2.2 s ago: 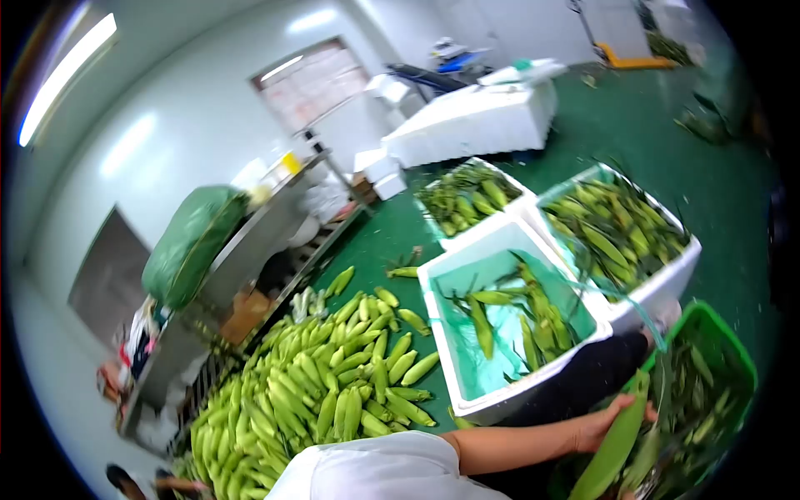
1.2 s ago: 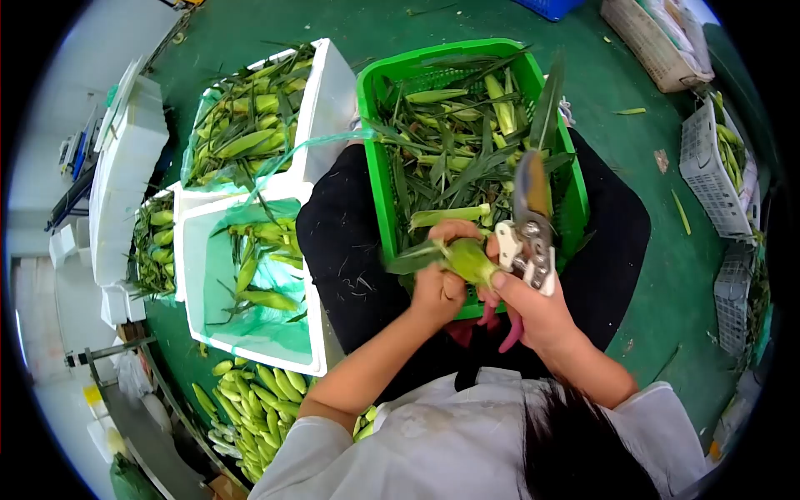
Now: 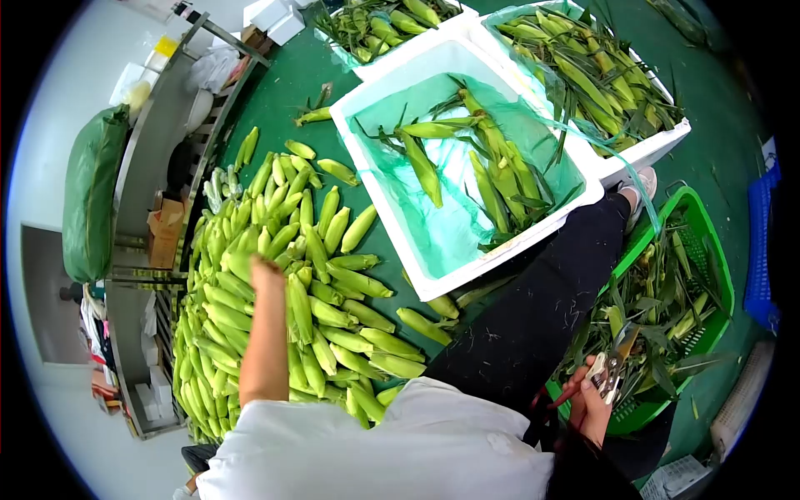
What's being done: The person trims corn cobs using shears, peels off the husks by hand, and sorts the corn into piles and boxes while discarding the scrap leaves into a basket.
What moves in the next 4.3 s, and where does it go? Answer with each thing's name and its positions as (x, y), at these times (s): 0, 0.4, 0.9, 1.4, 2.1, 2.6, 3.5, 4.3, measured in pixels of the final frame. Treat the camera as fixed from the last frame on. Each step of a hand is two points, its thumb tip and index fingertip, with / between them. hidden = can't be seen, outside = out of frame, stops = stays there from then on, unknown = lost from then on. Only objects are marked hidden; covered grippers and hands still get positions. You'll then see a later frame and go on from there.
pruning shears with pink handles: (605, 371) (586, 395) (608, 390) (663, 399) (685, 408) (681, 409) (629, 426) (640, 440)
green ear of corn: (489, 194) (489, 194) (515, 139) (641, 347) (669, 353) (659, 399) (619, 376) (639, 374)
left hand: (258, 251)/(264, 257) (491, 195)/(484, 201) (531, 204)/(526, 201) (602, 373)/(627, 344) (634, 396)/(670, 354) (644, 423)/(671, 391) (649, 358)/(639, 373) (646, 401)/(646, 369)
right hand: (588, 383)/(591, 359) (582, 399)/(571, 388) (586, 409)/(596, 372) (649, 407)/(674, 380) (684, 404)/(684, 391) (671, 415)/(685, 404) (614, 432)/(633, 413) (631, 454)/(629, 430)

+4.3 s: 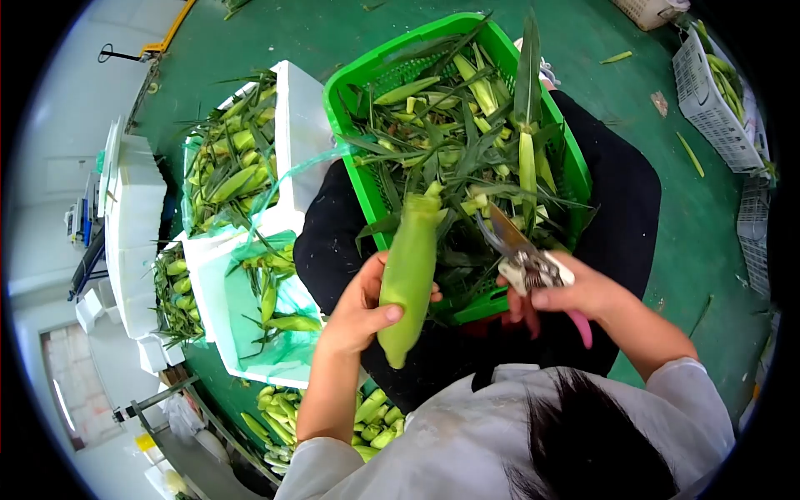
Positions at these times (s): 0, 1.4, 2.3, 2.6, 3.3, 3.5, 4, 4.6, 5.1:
pruning shears with pink handles: (530, 269) (490, 313) (477, 303) (485, 305) (539, 217) (539, 221) (522, 230) (519, 254) (519, 255)
green ear of corn: (409, 278) (414, 330) hidden hidden hidden hidden hidden hidden hidden
green ear of corn: hidden hidden (308, 271) (292, 276) (363, 207) (403, 195) (437, 226) (450, 215) (448, 264)
left hand: (404, 310)/(417, 257) (451, 379)/(469, 304) (295, 280)/(307, 281) (296, 270)/(307, 265) (383, 257)/(365, 224) (389, 263)/(360, 216) (413, 275)/(402, 224) (422, 254)/(399, 201) (446, 303)/(425, 265)
right hand: (529, 304)/(505, 284) (446, 344)/(448, 301) (473, 306)/(467, 306) (489, 304)/(480, 304) (518, 264)/(513, 191) (523, 263)/(521, 200) (510, 257)/(507, 241) (492, 303)/(484, 245) (512, 295)/(500, 215)

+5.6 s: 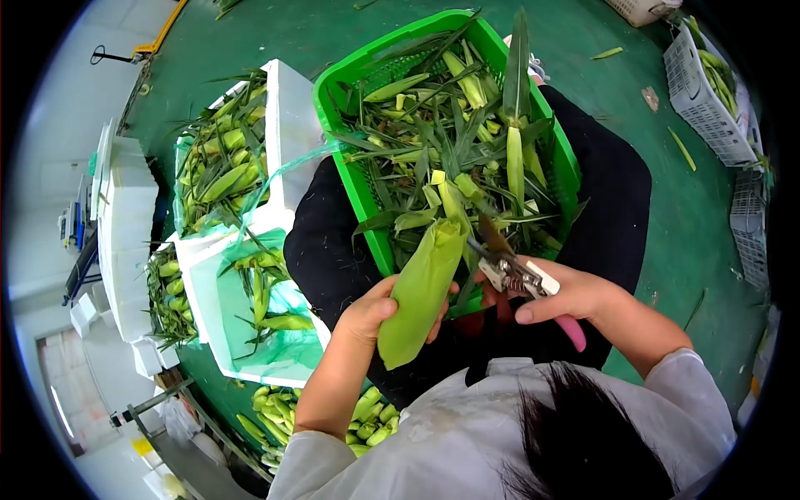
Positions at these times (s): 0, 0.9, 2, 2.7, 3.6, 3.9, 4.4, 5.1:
pruning shears with pink handles: (515, 275) (497, 227) (503, 215) (339, 367) (495, 275) (387, 275) (519, 238) (509, 262)
green ear of corn: (422, 290) (444, 273) (444, 292) (248, 416) hidden hidden hidden hidden
green ear of corn: hidden hidden hidden (247, 356) (267, 296) (288, 290) (396, 227) (435, 246)
left hand: (395, 307)/(445, 283) (443, 295)/(433, 241) (383, 304)/(393, 305) (273, 421)/(282, 420) (298, 302)/(296, 299) (318, 342)/(278, 314) (365, 295)/(358, 228) (409, 219)/(440, 211)
right hand: (513, 310)/(486, 272) (475, 264)/(460, 242) (513, 226)/(490, 207) (346, 389)/(326, 360) (501, 289)/(476, 281) (382, 317)/(379, 252) (506, 258)/(510, 257) (495, 289)/(490, 250)

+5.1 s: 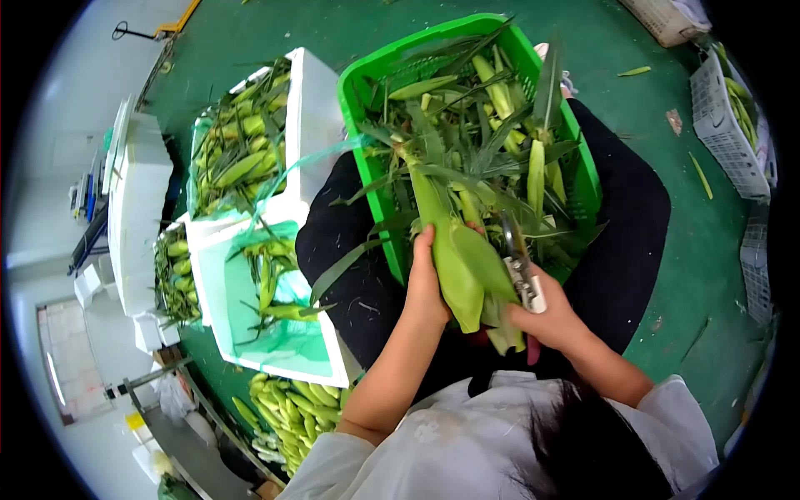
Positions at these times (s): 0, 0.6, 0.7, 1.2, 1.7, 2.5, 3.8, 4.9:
pruning shears with pink handles: (524, 280) (490, 259) (501, 255) (525, 298) (487, 328) hidden (529, 293) (492, 247)
green ear of corn: (452, 256) (429, 241) (442, 248) (434, 298) (246, 399) hidden hidden hidden
green ear of corn: (272, 255) (272, 255) (272, 255) (272, 255) (272, 255) (272, 248) (413, 295) (392, 244)
left hand: (428, 227)/(460, 221) (436, 276)/(393, 224) (441, 292)/(410, 238) (415, 343)/(429, 273) (250, 397)/(259, 375) (278, 242)/(289, 243) (394, 328)/(427, 284) (374, 268)/(341, 221)
right hand: (508, 306)/(506, 266) (473, 301)/(478, 243) (476, 287)/(479, 225) (521, 345)/(490, 299) (488, 348)/(475, 317) (475, 307)/(473, 303) (528, 340)/(504, 308) (464, 273)/(472, 228)

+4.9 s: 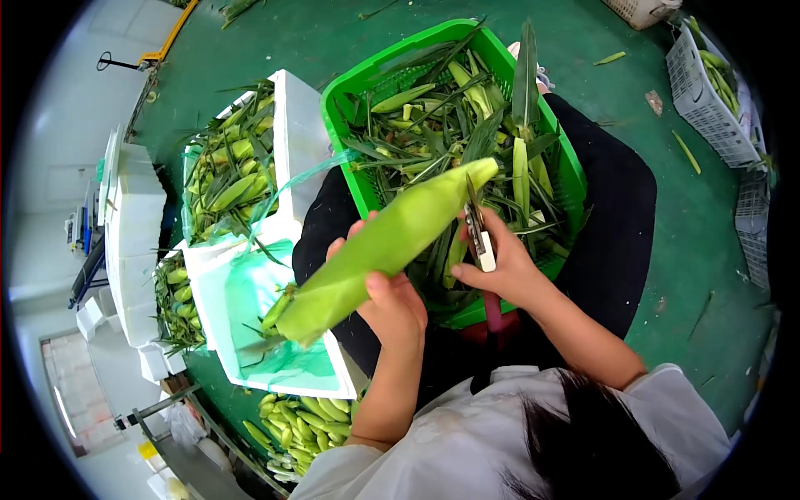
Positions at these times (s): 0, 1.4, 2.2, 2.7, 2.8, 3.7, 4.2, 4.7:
pruning shears with pink handles: (480, 244) (524, 226) (469, 294) (475, 286) (477, 284) (493, 260) (494, 284) (495, 325)
green ear of corn: (381, 247) (510, 192) hidden hidden hidden hidden hidden hidden
green ear of corn: (292, 332) (292, 332) (292, 332) (292, 327) (278, 331) (399, 297) (382, 231) (391, 274)
white foam box with teal liner: (269, 315) (269, 315) (263, 334) (266, 326) stops
left hand: (366, 273)/(333, 232) (430, 249)/(401, 212) (242, 406)/(241, 400) (283, 322)/(292, 321) (269, 328)/(277, 324) (412, 319)/(399, 266) (345, 229)/(354, 203) (318, 248)/(367, 230)
right hand: (455, 272)/(459, 228) (494, 259)/(505, 211) (465, 279)/(461, 278) (506, 244)/(504, 246) (494, 241)/(490, 241) (485, 296)/(487, 265) (475, 313)/(471, 275) (524, 350)/(474, 360)

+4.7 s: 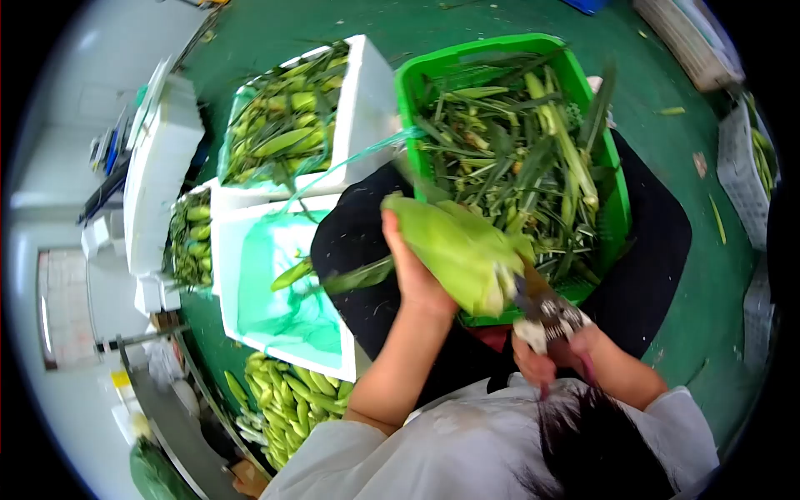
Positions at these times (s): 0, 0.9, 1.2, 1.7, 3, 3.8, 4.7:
pruning shears with pink handles: (550, 322) (489, 257) (549, 165) (518, 259) (555, 267) (573, 285) (564, 301)
green ear of corn: (456, 254) (439, 261) (299, 343) hidden hidden hidden hidden
green ear of corn: (291, 275) (291, 275) (291, 275) (291, 275) (344, 237) (480, 282) (395, 242)
left hand: (391, 210)/(442, 205) (467, 303)/(437, 265) (278, 353)/(300, 326) (229, 396)/(230, 388) (313, 223)/(367, 208) (477, 284)/(485, 272) (364, 216)/(400, 203)
right hand: (575, 350)/(520, 354) (462, 278)/(470, 253) (538, 177)/(552, 152) (502, 266)/(512, 256) (532, 283)/(537, 243) (565, 319)/(551, 300) (569, 322)/(533, 304)

